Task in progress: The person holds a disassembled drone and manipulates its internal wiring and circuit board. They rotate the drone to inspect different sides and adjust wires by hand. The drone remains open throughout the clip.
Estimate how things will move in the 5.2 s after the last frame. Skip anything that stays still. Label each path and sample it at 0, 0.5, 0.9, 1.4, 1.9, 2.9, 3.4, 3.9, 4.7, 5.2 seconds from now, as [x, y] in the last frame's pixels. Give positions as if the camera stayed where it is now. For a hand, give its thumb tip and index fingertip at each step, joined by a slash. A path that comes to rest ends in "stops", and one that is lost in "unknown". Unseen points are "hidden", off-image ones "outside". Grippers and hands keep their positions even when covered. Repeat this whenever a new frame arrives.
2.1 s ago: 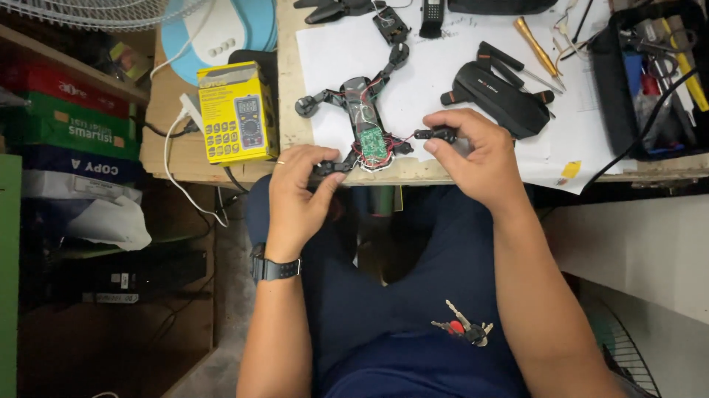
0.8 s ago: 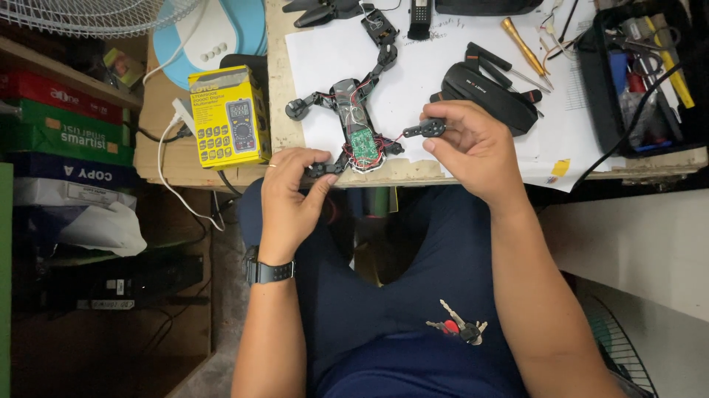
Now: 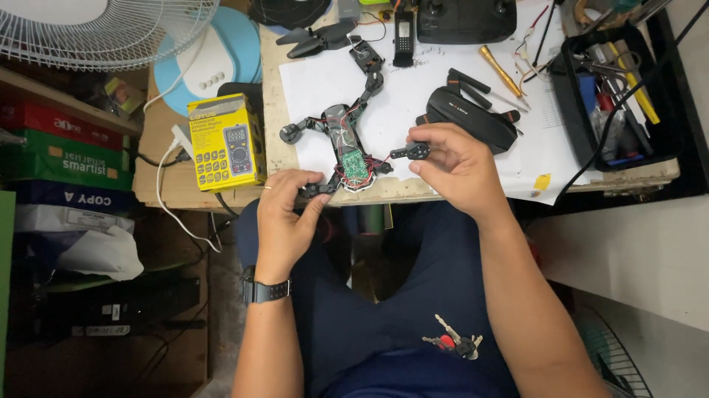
right hand: [411, 167]/[413, 136] [410, 168]/[412, 137] [410, 167]/[412, 137] [409, 168]/[412, 136] [410, 168]/[412, 137] [415, 162]/[411, 146] [414, 159]/[410, 143] [411, 164]/[409, 145] [407, 165]/[403, 147] [405, 171]/[401, 152]

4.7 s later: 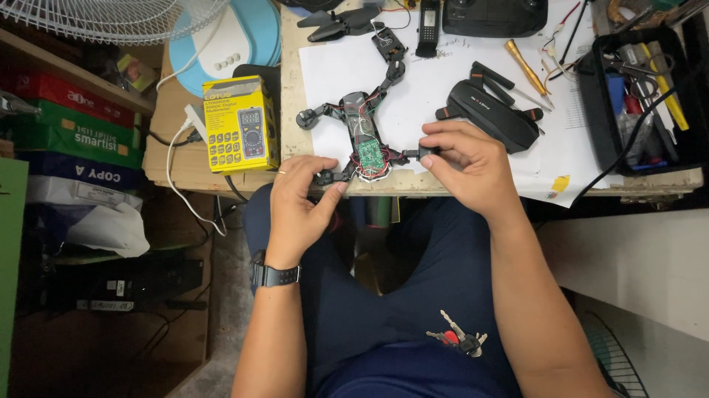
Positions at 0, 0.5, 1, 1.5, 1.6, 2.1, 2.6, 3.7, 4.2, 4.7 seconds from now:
right hand: [424, 158]/[422, 140] [422, 165]/[420, 145] [421, 172]/[419, 145] [421, 168]/[409, 157] [423, 167]/[409, 158] [421, 171]/[407, 161] [409, 164]/[401, 159] [391, 167]/[395, 163] stops

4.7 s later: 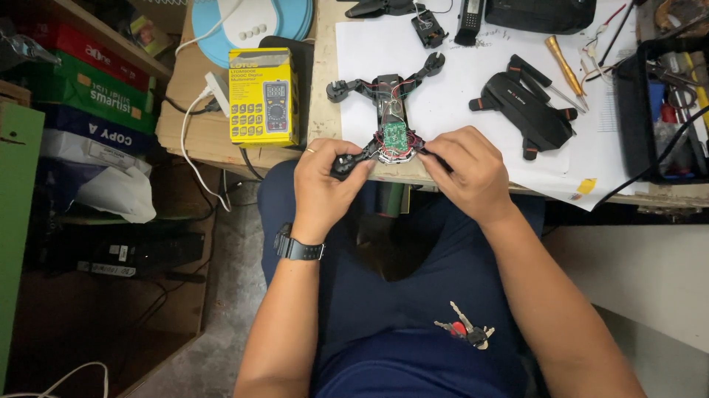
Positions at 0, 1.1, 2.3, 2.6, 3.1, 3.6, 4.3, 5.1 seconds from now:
open black drone with green circuit board: [392, 113] [398, 110] [392, 132] [372, 131] [382, 135] [382, 137] [380, 138] [375, 151]
left hand: [370, 161]/[359, 152] [358, 157]/[354, 137] [378, 191]/[374, 180] [366, 188]/[365, 181] [367, 194]/[366, 186] [368, 195]/[370, 187] [364, 195]/[367, 173] [357, 198]/[368, 184]
right hand: [423, 150]/[425, 146] [426, 148]/[432, 147] [437, 163]/[440, 166] [420, 172]/[443, 137] [440, 165]/[435, 141] [440, 163]/[442, 145] [440, 170]/[441, 162] [437, 171]/[427, 165]

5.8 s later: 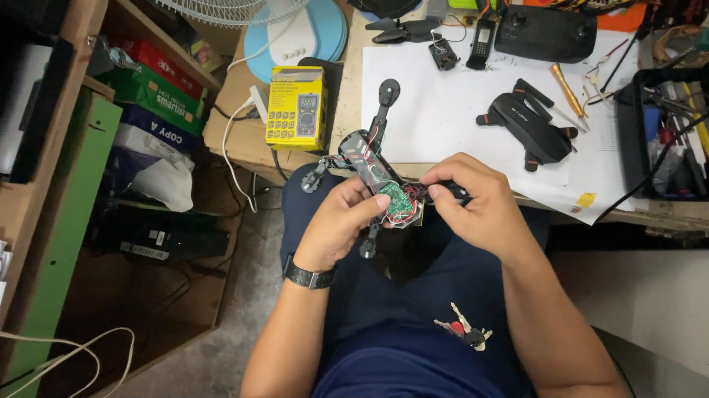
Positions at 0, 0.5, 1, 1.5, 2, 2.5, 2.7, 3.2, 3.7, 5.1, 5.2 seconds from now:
open black drone with green circuit board: [377, 174] [376, 183] [379, 182] [384, 180] [381, 183] [379, 183] [378, 183] [377, 184] [378, 185] [418, 122] [418, 120]
left hand: [399, 195]/[396, 188] [390, 202]/[384, 196] [398, 210]/[395, 190] [399, 226]/[401, 192] [396, 222]/[397, 196] [391, 218]/[394, 198] [391, 212]/[392, 198] [397, 215]/[394, 198] [398, 215]/[390, 203] [425, 173]/[415, 127] [426, 173]/[422, 136]
right hand: [434, 184]/[423, 182] [420, 189]/[415, 183] [417, 195]/[415, 186] [420, 195]/[417, 186] [418, 198]/[414, 190] [415, 200]/[410, 192] [414, 200]/[408, 192] [412, 200]/[407, 191] [410, 200]/[408, 192] [437, 151]/[438, 140] [443, 148]/[443, 134]

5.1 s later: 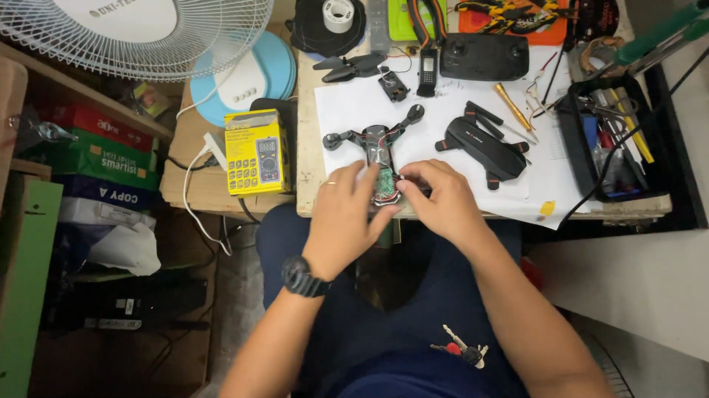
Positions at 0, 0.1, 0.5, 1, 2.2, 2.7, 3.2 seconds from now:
black-handled screwdriver: [501, 123] [501, 123] [501, 123] [489, 113] [444, 159] stops
left hand: [394, 207]/[377, 164] [395, 205]/[385, 171] [394, 204]/[392, 176] [387, 205]/[394, 175] [391, 206]/[383, 191] [385, 205]/[380, 196] [379, 207]/[377, 183]
right hand: [402, 182]/[401, 172] [407, 179]/[405, 166] [511, 106]/[513, 98] [499, 112]/[496, 112] [450, 164]/[433, 160] stops

